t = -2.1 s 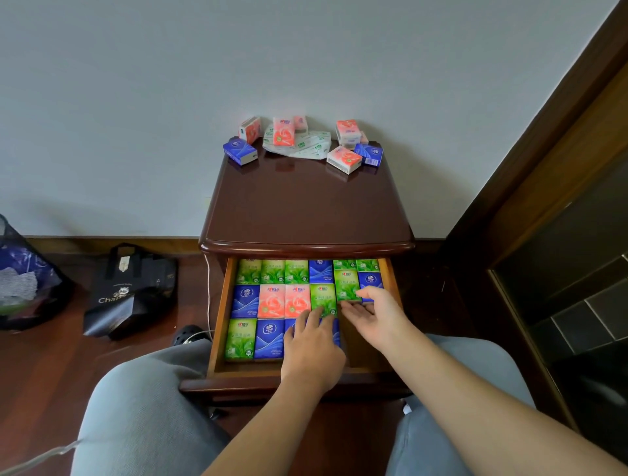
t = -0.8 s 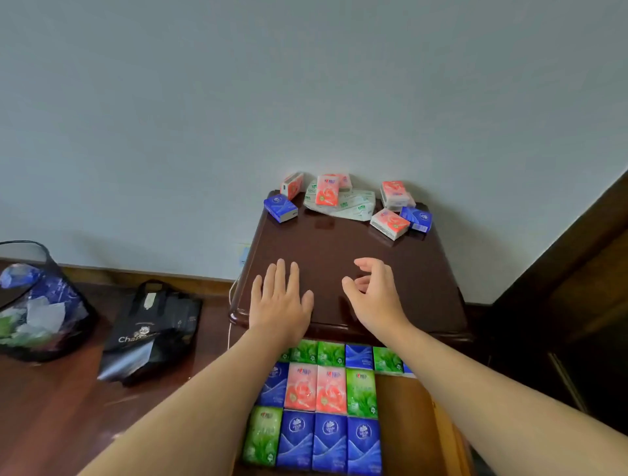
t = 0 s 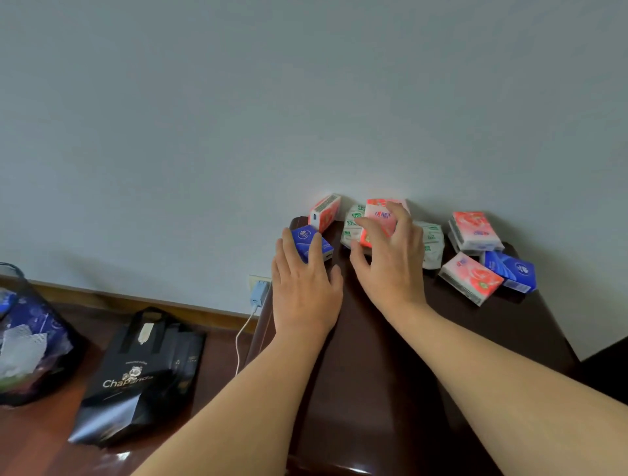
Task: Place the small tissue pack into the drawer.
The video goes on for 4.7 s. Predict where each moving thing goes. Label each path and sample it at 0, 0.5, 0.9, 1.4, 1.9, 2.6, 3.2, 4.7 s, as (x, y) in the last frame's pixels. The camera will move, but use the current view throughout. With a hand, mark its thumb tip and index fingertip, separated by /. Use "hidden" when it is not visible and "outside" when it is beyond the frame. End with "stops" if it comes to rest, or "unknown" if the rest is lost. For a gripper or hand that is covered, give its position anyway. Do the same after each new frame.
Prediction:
blue tissue pack: (310, 242) (327, 270) (341, 282) outside outside outside outside outside
pink tissue pack: (378, 220) (436, 326) (434, 322) (508, 370) outside outside outside outside
left hand: (334, 265)/(314, 233) (347, 277)/(320, 257) (357, 293)/(340, 255) outside/(362, 429) outside outside outside outside
right hand: (360, 245)/(363, 225) (428, 350)/(457, 301) (415, 329)/(440, 301) (527, 333)/(485, 352) outside outside outside outside

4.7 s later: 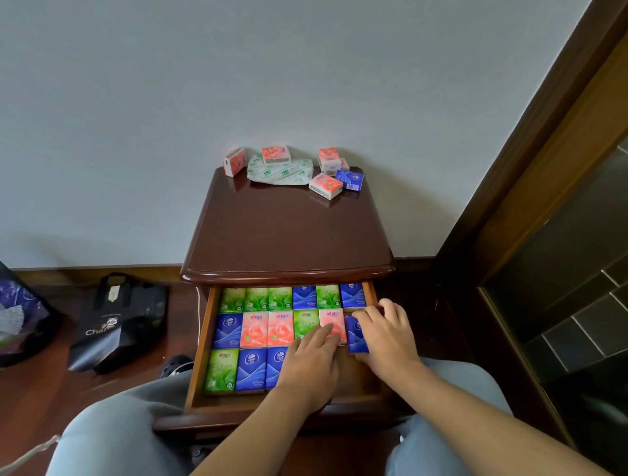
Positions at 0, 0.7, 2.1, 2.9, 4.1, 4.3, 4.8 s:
blue tissue pack: (349, 180) (349, 180) (345, 176) (336, 214) (345, 333) (345, 358) (337, 361)
pink tissue pack: (326, 185) (326, 185) (326, 185) (311, 230) (291, 335) (291, 348) (293, 350)
left hand: (336, 354)/(340, 325) (333, 349)/(343, 321) (312, 227)/(299, 204) (319, 228)/(300, 214) (309, 346)/(286, 323) (300, 365)/(283, 333) (309, 357)/(285, 326)
right hand: (349, 346)/(355, 311) (349, 331)/(355, 306) (321, 195)/(338, 173) (335, 235)/(347, 202) (342, 326)/(348, 324) (346, 356)/(356, 347) (339, 360)/(358, 355)

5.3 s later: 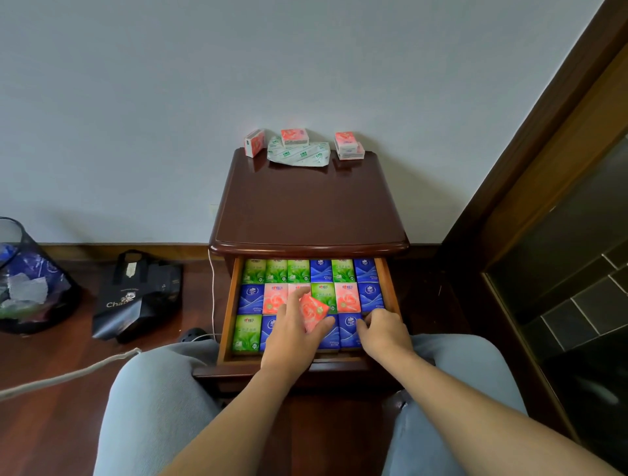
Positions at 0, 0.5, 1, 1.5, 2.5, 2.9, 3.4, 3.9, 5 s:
pink tissue pack: (312, 311) (341, 304) (359, 312) (383, 316) (372, 330) (373, 330) (378, 323) stops
pink tissue pack: (344, 139) (344, 139) (344, 139) (344, 139) (344, 139) (344, 139) (344, 139) (344, 139) (338, 187)
pink tissue pack: (351, 152) (351, 152) (351, 152) (351, 152) (351, 152) (351, 152) (351, 152) (351, 152) (325, 215)
left hand: (333, 316)/(310, 286) (358, 322)/(330, 274) (350, 288)/(340, 275) (349, 331)/(350, 316) (345, 350)/(344, 321) (350, 342)/(348, 318) (318, 239)/(313, 238) (312, 207)/(303, 190) (331, 206)/(317, 185)
right hand: (355, 317)/(367, 318) (337, 331)/(330, 286) (350, 344)/(353, 287) (372, 333)/(379, 291) (368, 337)/(373, 304) (366, 340)/(374, 306) (353, 240)/(359, 239) (339, 184)/(358, 159) (333, 204)/(347, 174)

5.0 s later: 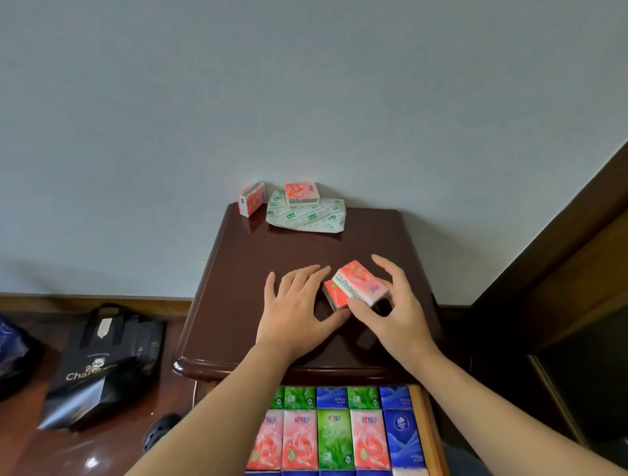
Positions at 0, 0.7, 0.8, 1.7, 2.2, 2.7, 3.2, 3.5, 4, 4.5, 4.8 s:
pink tissue pack: (360, 282) (370, 281) (374, 277) (369, 292) (358, 287) (315, 346) (252, 412) (240, 399) (231, 410) stops
pink tissue pack: (337, 294) (307, 287) (308, 284) (303, 277) (295, 295) (169, 409) (177, 451) (174, 447) (185, 443) (283, 409) (278, 404)
left hand: (348, 306)/(329, 268) (297, 308)/(295, 273) (303, 307)/(295, 277) (310, 277)/(304, 255) (300, 294)/(296, 274) (167, 419)/(150, 400) (143, 463)/(147, 445) (144, 466)/(140, 438) (152, 462)/(153, 433) (212, 475)/(210, 432) (240, 470)/(234, 407)
right hand: (352, 305)/(372, 261) (360, 284)/(378, 268) (364, 279)/(377, 265) (361, 281)/(376, 282) (349, 288)/(378, 263) (301, 367)/(301, 331) (238, 418)/(255, 401) (234, 396)/(257, 386) (231, 399)/(233, 413) (278, 404)/(292, 404) (276, 399)/(293, 393)

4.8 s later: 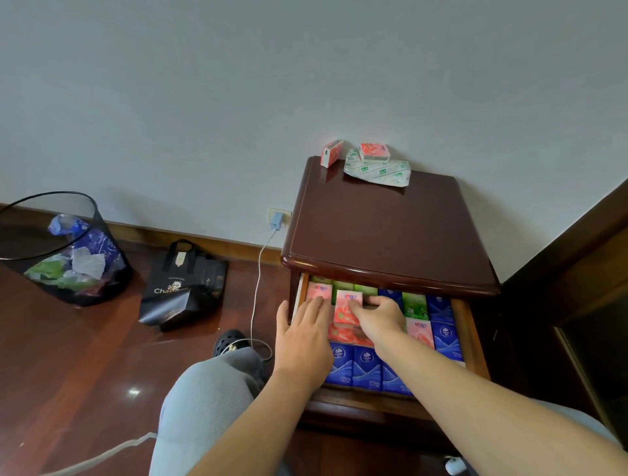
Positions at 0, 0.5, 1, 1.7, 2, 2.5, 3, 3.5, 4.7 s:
pink tissue pack: (375, 151) (375, 151) (375, 151) (375, 151) (373, 150) (378, 155) (377, 203) (375, 202) (361, 342)
pink tissue pack: (331, 153) (331, 153) (331, 153) (331, 153) (331, 153) (331, 153) (331, 153) (331, 150) (287, 326)
left hand: (330, 332)/(328, 290) (329, 333)/(325, 295) (331, 336)/(326, 295) (336, 241)/(324, 217) (343, 217)/(332, 200) (343, 217)/(333, 201) (337, 192)/(332, 173) (341, 170)/(336, 150) (303, 327)/(275, 320)
right hand: (351, 297)/(362, 299) (349, 295)/(356, 294) (351, 292)/(361, 294) (377, 224)/(384, 211) (369, 162)/(371, 150) (370, 166)/(367, 160) (369, 207)/(391, 186) (369, 205)/(387, 185) (355, 332)/(362, 320)

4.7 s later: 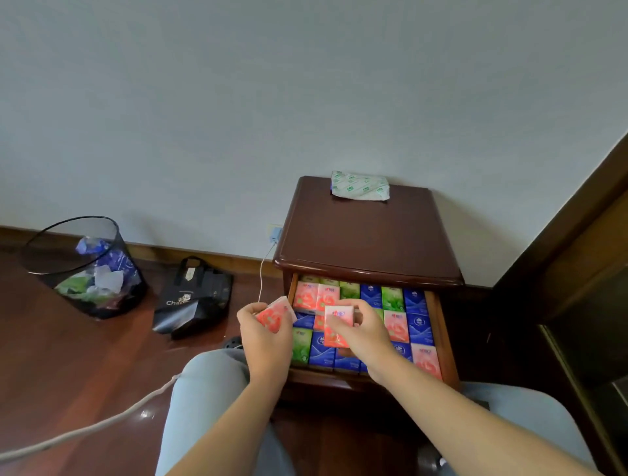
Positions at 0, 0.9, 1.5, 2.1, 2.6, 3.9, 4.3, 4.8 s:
pink tissue pack: (338, 326) (300, 343) (302, 324) (302, 323) (301, 323) (301, 323) (302, 306) (306, 285)
pink tissue pack: (276, 314) (268, 317) (272, 319) (293, 314) (329, 320) (324, 326) (325, 310) (328, 288)
left hand: (287, 313)/(264, 307) (280, 314)/(256, 312) (282, 314)/(265, 304) (276, 311)/(285, 302) (289, 316)/(289, 308) (286, 327)/(284, 311) (287, 317)/(275, 307) (305, 317)/(285, 301)
right hand: (331, 317)/(338, 307) (300, 338)/(322, 330) (309, 328)/(313, 322) (295, 311)/(293, 308) (312, 301)/(322, 312) (305, 340)/(337, 314) (306, 322)/(336, 305) (312, 295)/(344, 295)

